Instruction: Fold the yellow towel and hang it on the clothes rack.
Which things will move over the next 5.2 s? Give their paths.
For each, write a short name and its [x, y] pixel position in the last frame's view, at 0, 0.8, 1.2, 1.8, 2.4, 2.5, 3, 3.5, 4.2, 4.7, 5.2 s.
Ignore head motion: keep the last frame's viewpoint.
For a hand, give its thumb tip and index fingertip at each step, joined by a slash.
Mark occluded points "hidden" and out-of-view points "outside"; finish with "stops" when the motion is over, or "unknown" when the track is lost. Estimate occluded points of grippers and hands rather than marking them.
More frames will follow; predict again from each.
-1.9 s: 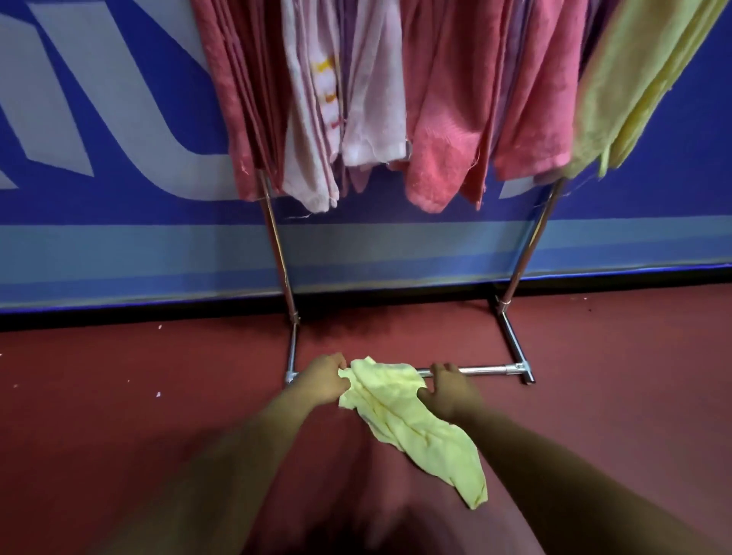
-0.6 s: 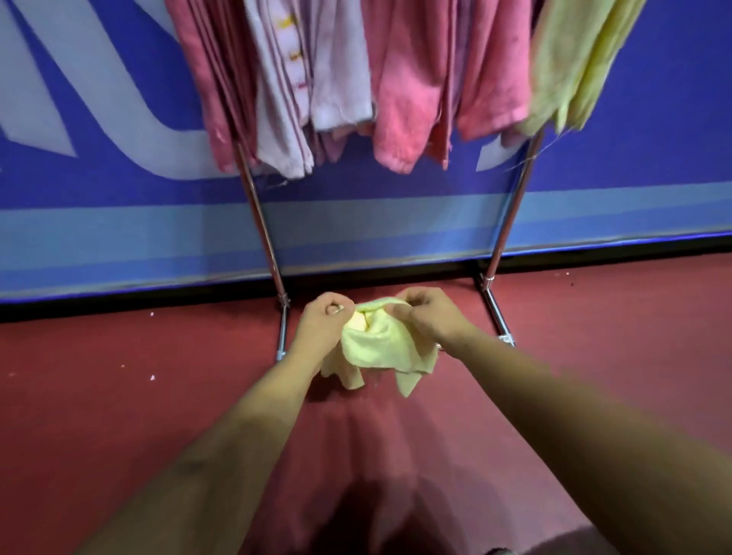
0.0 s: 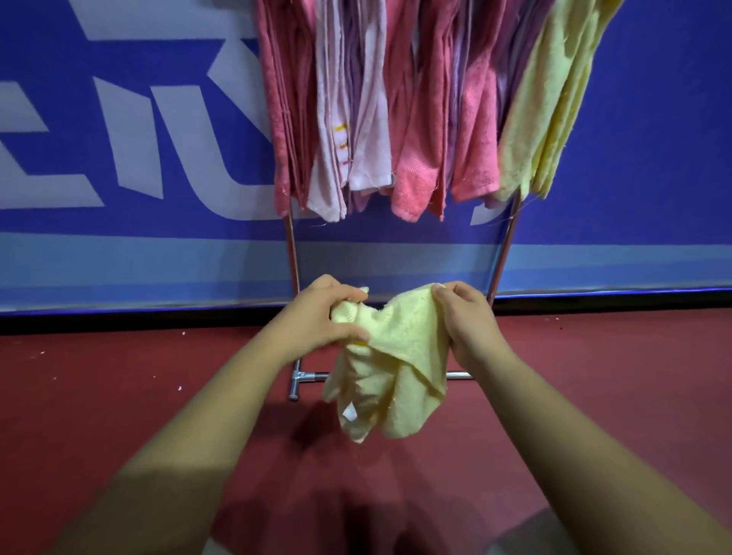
yellow towel: [391, 357] [360, 352] [365, 344] [360, 366] [356, 375] [357, 376] [378, 351] [377, 334] [362, 376] [367, 369] [379, 367]
left hand: [368, 335]/[367, 301] [361, 273]/[345, 291] [347, 282]/[345, 267] [353, 282]/[348, 269] [362, 286]/[366, 290] [366, 293]/[370, 296] [312, 343]/[308, 339] [334, 293]/[334, 284] [374, 292]/[365, 302] [345, 329]/[333, 328] [340, 263]/[328, 273]
right hand: [434, 286]/[436, 301] [377, 317]/[377, 324] [396, 303]/[386, 310] [356, 313]/[376, 326] [377, 294]/[385, 297] [372, 297]/[372, 305] [454, 248]/[458, 257] [464, 258]/[463, 269] [393, 304]/[379, 306] [403, 282]/[412, 290] [430, 255]/[446, 259]

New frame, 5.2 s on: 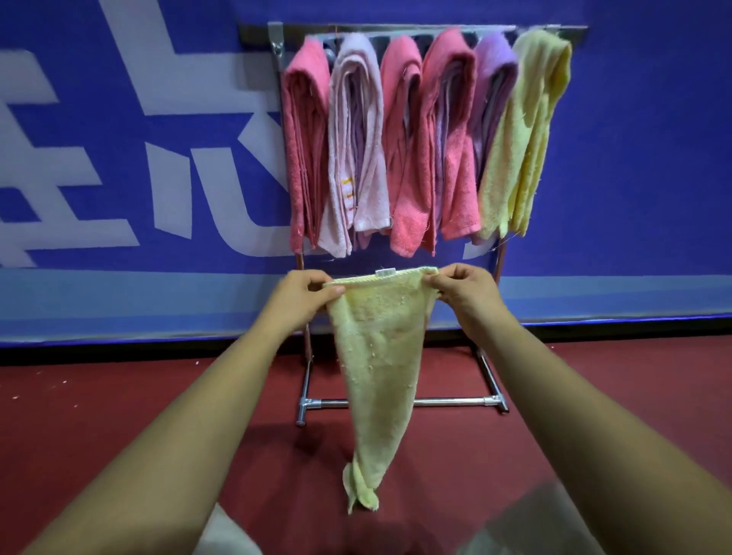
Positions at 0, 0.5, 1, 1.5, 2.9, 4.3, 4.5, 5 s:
yellow towel: [380, 372] [403, 271] [418, 277] [433, 292] [397, 291] [410, 280] [419, 267] [368, 228]
left hand: [348, 289]/[338, 298] [344, 107]/[339, 112] [360, 83]/[363, 86] [393, 122]/[413, 117] [419, 77]/[410, 86] [396, 271]/[398, 257] [402, 313]/[402, 304] [369, 192]/[380, 186]
right hand: [422, 282]/[434, 285] [490, 120]/[513, 101] [515, 92]/[534, 63] [501, 115]/[500, 103] [419, 100]/[415, 101] [425, 48]/[426, 49] [443, 27]/[443, 28] [509, 242]/[514, 244]

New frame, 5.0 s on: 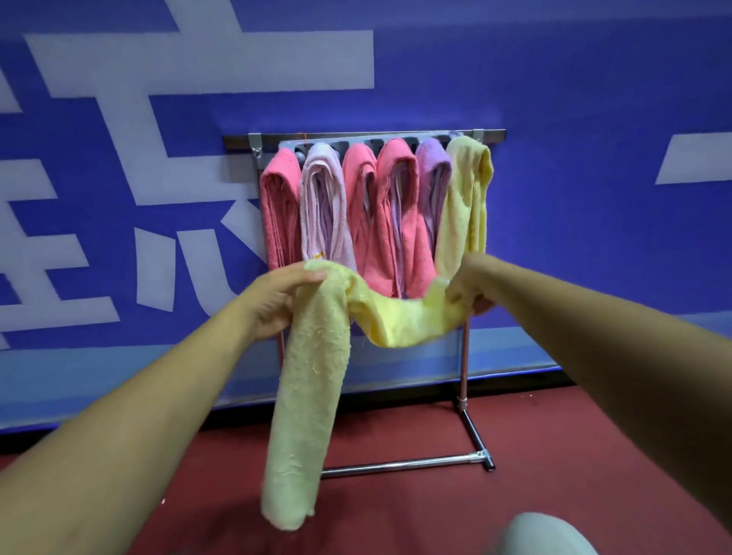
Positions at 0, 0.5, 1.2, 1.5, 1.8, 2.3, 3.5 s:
yellow towel: [332, 303] [363, 307] [398, 290] [400, 273] [436, 242] [483, 202] [466, 209]
left hand: [328, 277]/[339, 269] [362, 275]/[371, 281] [386, 278]/[389, 287] [400, 240]/[413, 245] [417, 229]/[414, 244] [475, 167]/[473, 166] [464, 161]/[461, 149]
right hand: [454, 307]/[458, 308] [369, 275]/[383, 285] [433, 256]/[451, 259] [419, 243]/[407, 262] [457, 202]/[442, 211] [512, 146]/[495, 154] [481, 143]/[477, 156]

